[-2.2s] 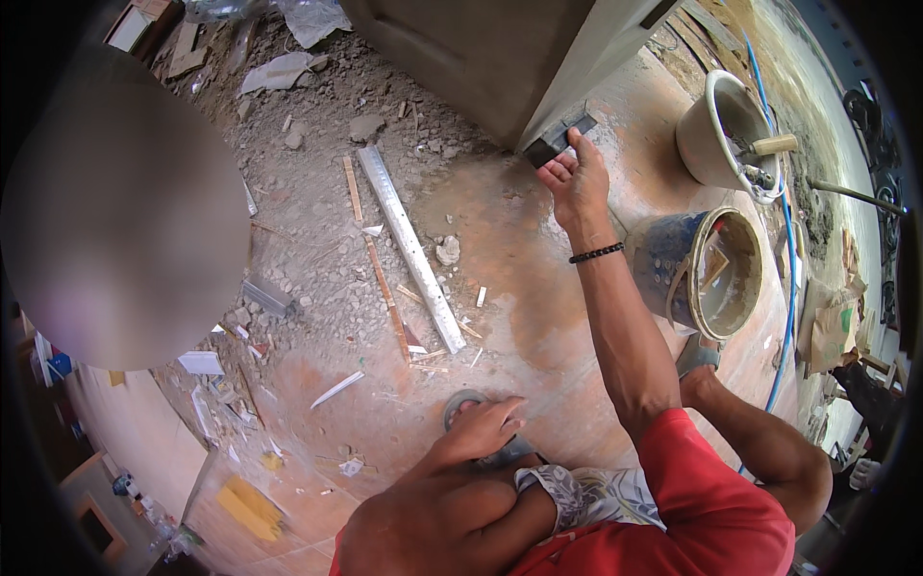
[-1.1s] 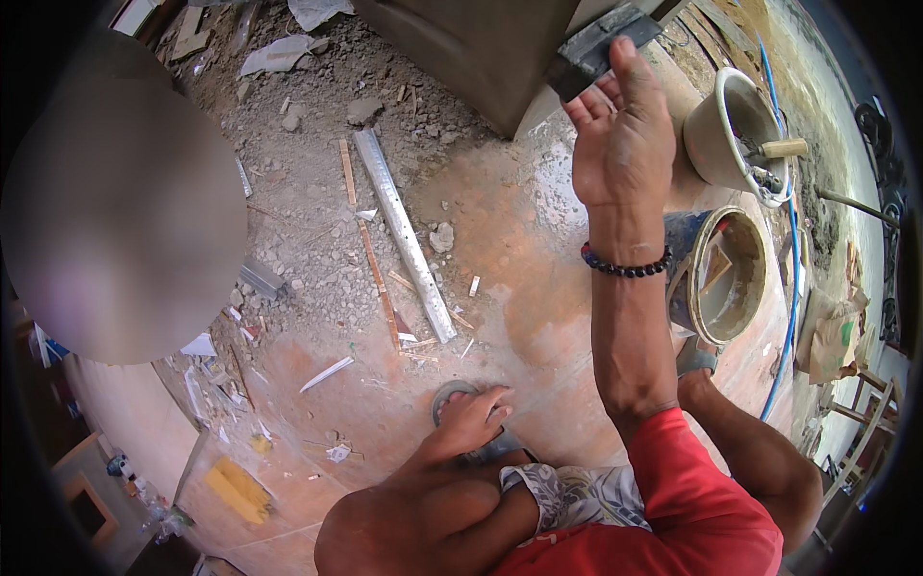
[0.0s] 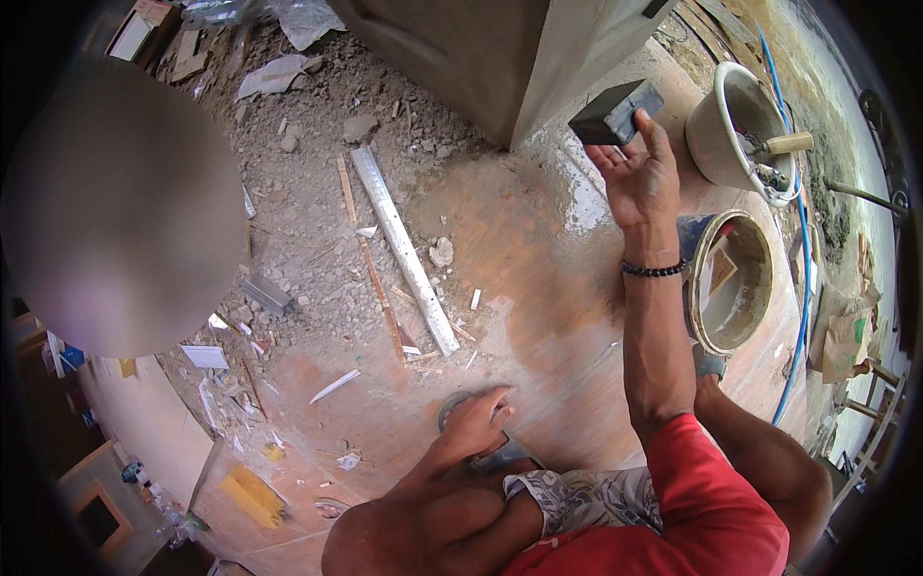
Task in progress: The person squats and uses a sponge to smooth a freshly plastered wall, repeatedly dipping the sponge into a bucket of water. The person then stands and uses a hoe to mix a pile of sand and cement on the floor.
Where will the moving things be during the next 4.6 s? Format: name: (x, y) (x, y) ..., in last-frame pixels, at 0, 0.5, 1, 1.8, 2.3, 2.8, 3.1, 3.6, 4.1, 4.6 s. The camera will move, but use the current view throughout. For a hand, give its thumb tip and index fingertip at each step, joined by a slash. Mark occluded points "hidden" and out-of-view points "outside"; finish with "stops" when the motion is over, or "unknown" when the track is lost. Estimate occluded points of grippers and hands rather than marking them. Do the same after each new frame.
dark rectangular sponge: (614, 114) (554, 110) outside (546, 86) hidden outside (602, 58) (593, 128) (772, 200) (718, 306)
left hand: (511, 411)/(511, 390) (506, 408)/(505, 386) (500, 400)/(501, 380) (482, 392)/(481, 375) (475, 388)/(475, 373) (478, 388)/(476, 372) (494, 388)/(494, 373) (484, 386)/(483, 370) (470, 377)/(473, 353) (279, 355)/(267, 291)
right hand: (645, 113)/(629, 106) (564, 95)/(566, 102) unknown

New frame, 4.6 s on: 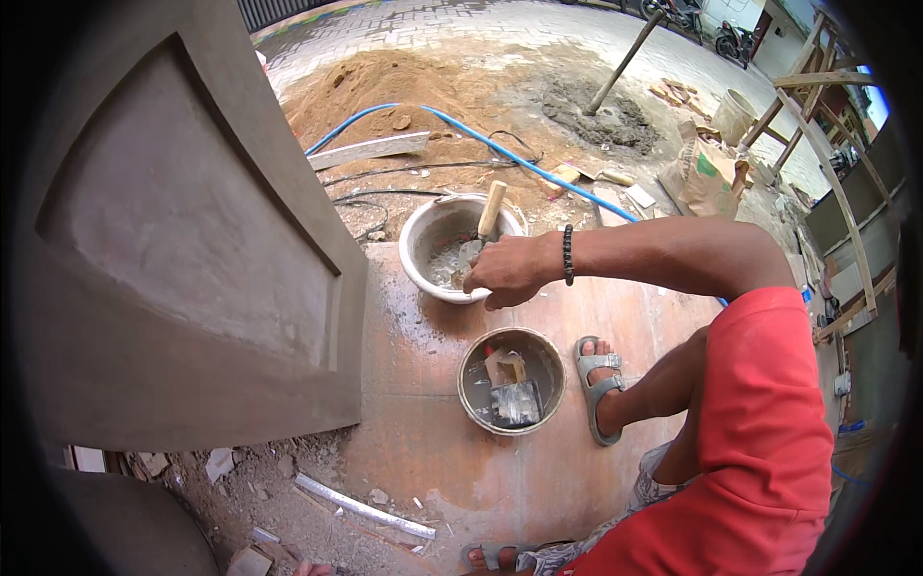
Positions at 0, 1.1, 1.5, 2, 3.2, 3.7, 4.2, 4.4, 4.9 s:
left hand: outside/(308, 568) (751, 21)/(729, 27) (767, 30)/(753, 37) (733, 66)/(719, 73) (779, 141)/(771, 144) (768, 235)/(763, 238) (789, 151)/(784, 156) (768, 185)/(764, 192) (722, 123)/(715, 128)
right hand: (495, 300)/(482, 289) (849, 383)/(837, 383) (824, 459)/(815, 467) (859, 393)/(850, 400) unknown

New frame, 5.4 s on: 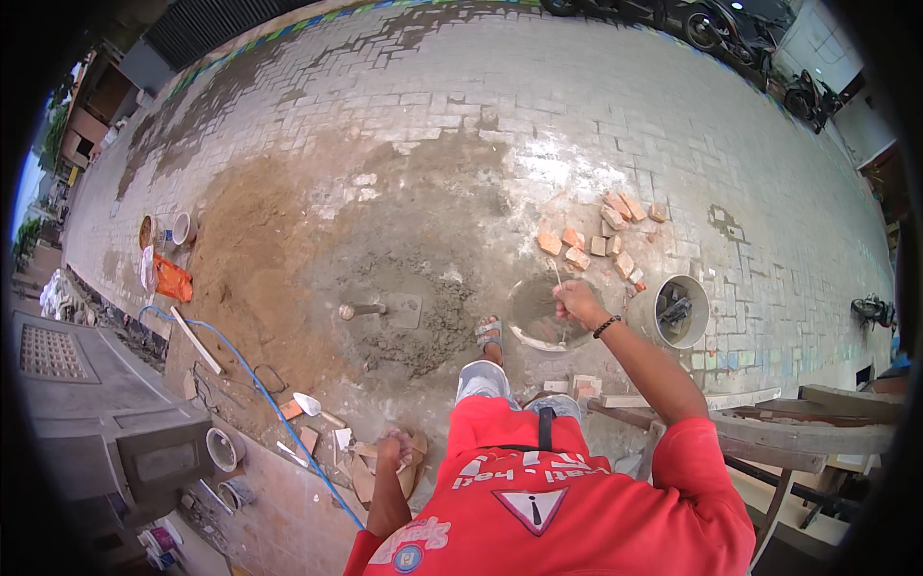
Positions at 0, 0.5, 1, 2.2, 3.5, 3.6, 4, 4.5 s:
mortar-caked bucket with wire handle: (549, 310) (478, 177) (437, 177) (376, 221) (368, 217) stops
wooden-handled hoe: (366, 310) (366, 310) (376, 310) (379, 313) (380, 300) (387, 297) (431, 272) (452, 234)
left hand: (395, 431)/(398, 428) (338, 349)/(343, 359) (393, 324)/(392, 333) (405, 303)/(405, 317) (421, 248)/(428, 254) (430, 243)/(438, 250) (472, 199)/(481, 205) (530, 151)/(541, 159)
right hand: (555, 291)/(555, 297) (491, 172)/(491, 175) (440, 160)/(441, 161) (384, 224)/(386, 225) (384, 307)/(377, 299) (392, 303)/(384, 296) (440, 273)/(429, 268) (467, 243)/(462, 240)

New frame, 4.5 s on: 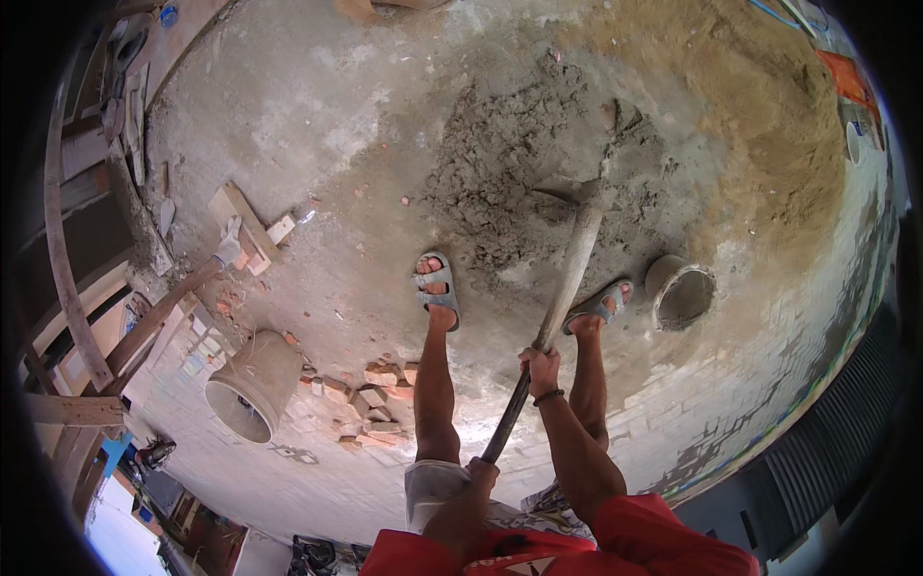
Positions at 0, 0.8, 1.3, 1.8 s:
wooden-handled hoe: (554, 320) (661, 197) (577, 272) (515, 306)
left hand: (507, 476)/(492, 468) (636, 346)/(619, 335) (525, 446)/(502, 431) (377, 429)/(372, 414)
right hand: (523, 351)/(533, 350) (646, 189)/(654, 199) (557, 272)/(565, 277) (490, 303)/(496, 303)

